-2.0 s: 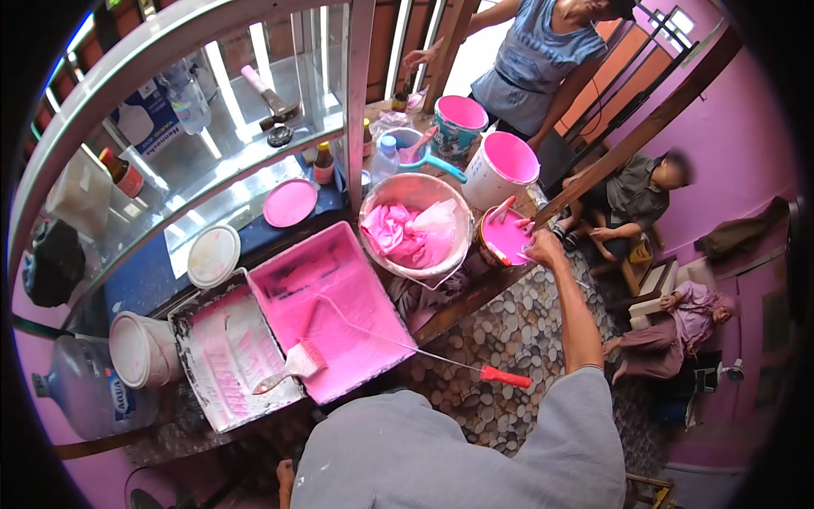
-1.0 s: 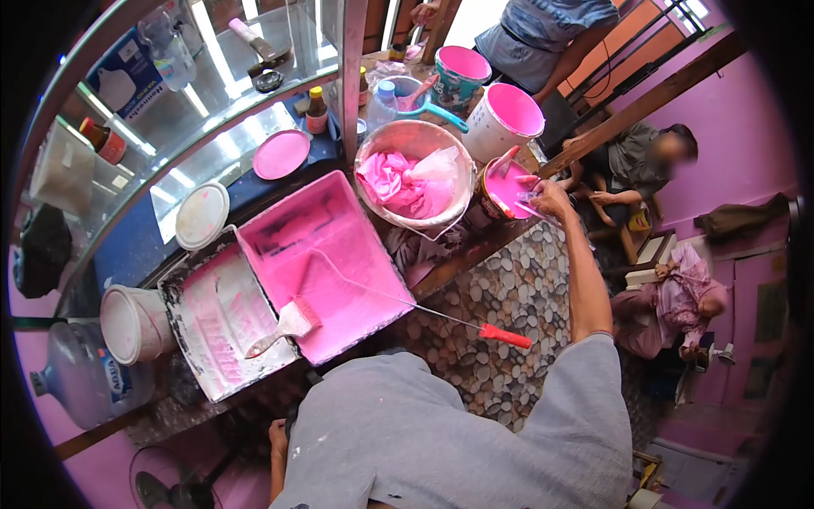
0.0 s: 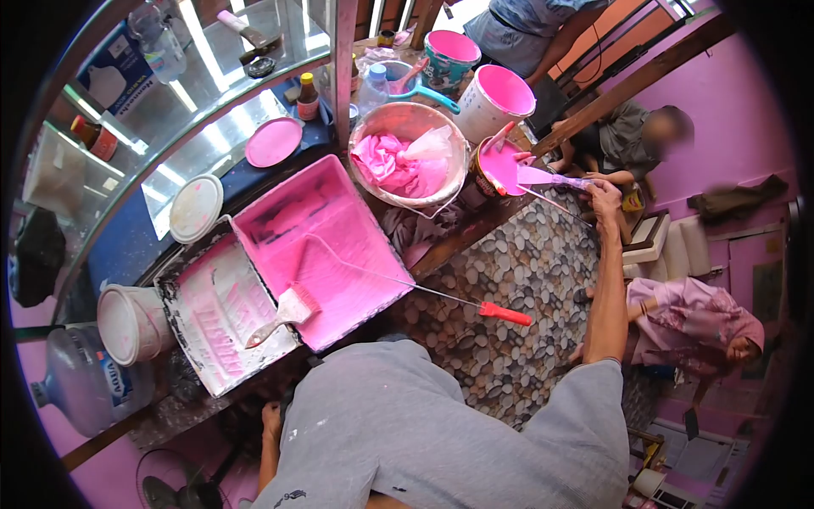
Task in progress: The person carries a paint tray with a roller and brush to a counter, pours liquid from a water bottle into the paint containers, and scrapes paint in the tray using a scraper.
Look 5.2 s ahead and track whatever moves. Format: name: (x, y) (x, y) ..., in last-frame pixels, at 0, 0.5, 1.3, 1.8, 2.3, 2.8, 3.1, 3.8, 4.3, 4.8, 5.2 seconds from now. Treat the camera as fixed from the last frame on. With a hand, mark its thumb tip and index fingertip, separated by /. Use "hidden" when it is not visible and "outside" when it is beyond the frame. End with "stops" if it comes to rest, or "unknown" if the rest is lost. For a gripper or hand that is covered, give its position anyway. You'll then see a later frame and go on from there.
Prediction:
paint scraper with purple handle: (555, 179) (560, 183) (566, 195) (389, 224) (305, 255) (339, 237) (348, 234) (334, 230) (331, 225) (325, 213) (315, 225)
left hand: (282, 405)/(278, 404) (279, 402)/(274, 402) (280, 402)/(276, 401) (292, 407)/(289, 407) (308, 421)/(310, 424) (333, 430)/(337, 435) (332, 429)/(335, 433) (312, 428)/(311, 428) (309, 434)/(308, 433) (301, 424)/(301, 425) (300, 422)/(299, 422)
right hand: (587, 183)/(586, 181) (598, 194)/(597, 192) (605, 211)/(604, 210) (459, 267)/(447, 253) (348, 278)/(335, 277) (352, 267)/(349, 269) (363, 257)/(369, 245) (350, 245)/(351, 229) (344, 237)/(344, 223) (341, 226)/(341, 214) (332, 233)/(331, 222)

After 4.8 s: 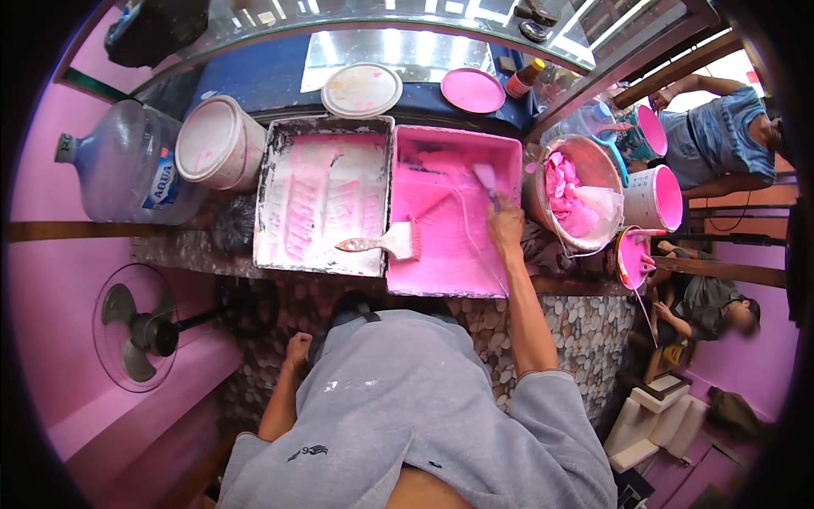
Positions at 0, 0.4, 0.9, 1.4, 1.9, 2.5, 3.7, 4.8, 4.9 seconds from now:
paint scraper with purple handle: (490, 186) (474, 189) (460, 176) (444, 178) (425, 178) (461, 191) (468, 185) (424, 175) (437, 177)
right hand: (496, 208)/(501, 197) (485, 207)/(488, 196) (465, 197)/(469, 189) (446, 197)/(450, 185) (445, 199)/(448, 187) (470, 209)/(474, 198) (476, 206)/(480, 192) (443, 195)/(444, 180) (449, 195)/(449, 181)

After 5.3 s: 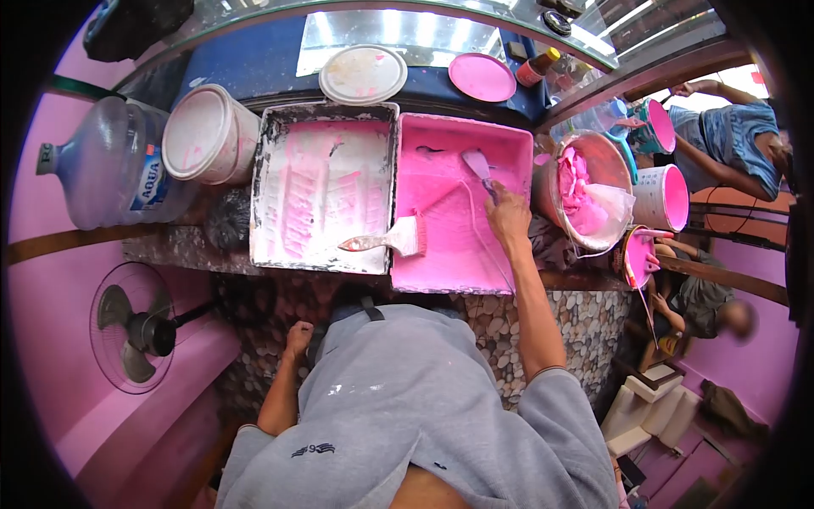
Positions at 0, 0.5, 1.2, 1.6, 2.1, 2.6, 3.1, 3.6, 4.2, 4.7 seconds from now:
paint scraper with purple handle: (482, 173) (519, 180) (490, 156) (472, 142) (438, 134) (452, 139) (510, 162) (498, 163) (480, 162) (463, 155)
left hand: (312, 327)/(310, 326) (314, 326)/(311, 324) (318, 336)/(314, 334) (319, 334)/(315, 332) (316, 332)/(313, 331) (317, 335)/(315, 333) (317, 324)/(315, 322) (315, 326)/(313, 324) (314, 325)/(312, 324) (235, 272)/(245, 273)
right hand: (487, 201)/(491, 186) (526, 200)/(529, 191) (450, 121)/(456, 124) (477, 132)/(481, 127) (455, 131)/(455, 123) (468, 138)/(471, 132) (515, 162)/(515, 164) (509, 175)/(510, 177) (493, 175)/(494, 173) (472, 173)/(469, 166)

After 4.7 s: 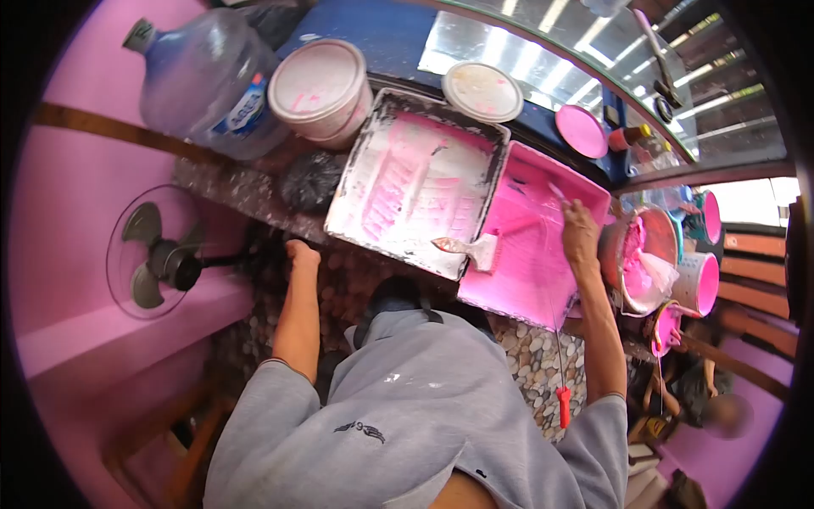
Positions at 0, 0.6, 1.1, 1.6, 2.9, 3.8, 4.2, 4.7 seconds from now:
paint scraper with purple handle: (560, 196) (543, 187) (523, 190) (551, 197) (552, 226) (538, 205) (539, 204) (574, 232)
left hand: (293, 233)/(301, 237) (307, 235)/(301, 239) (308, 239)/(302, 241) (306, 243)/(301, 243) stops
right hand: (563, 214)/(562, 207) (548, 216)/(548, 206) (529, 213)/(529, 209) (553, 225)/(554, 216) (559, 252)/(563, 246) (548, 227)/(552, 220) (540, 223)/(545, 217) (570, 253)/(575, 249)

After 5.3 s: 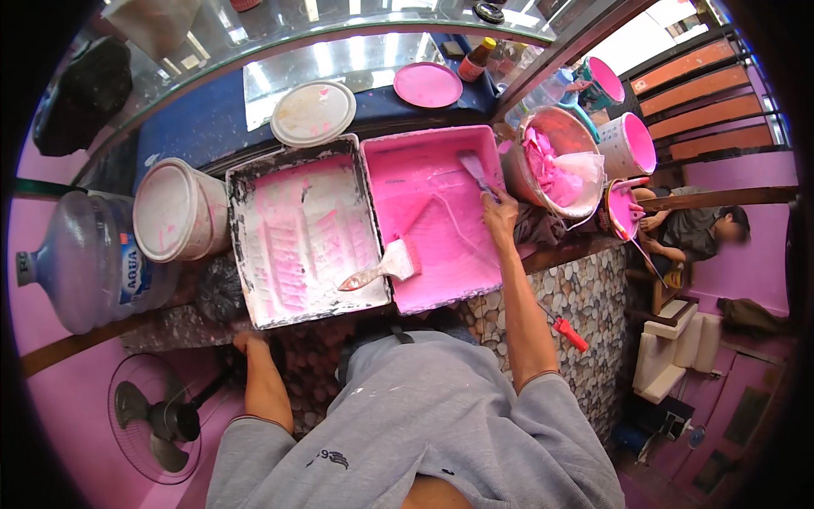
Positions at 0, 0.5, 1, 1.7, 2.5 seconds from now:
paint scraper with purple handle: (478, 176) (458, 179) hidden hidden (386, 158)
right hand: (481, 194)/(485, 184) (473, 199)/(473, 188) (493, 154)/(494, 151) (391, 140)/(393, 136) (400, 151)/(408, 145)

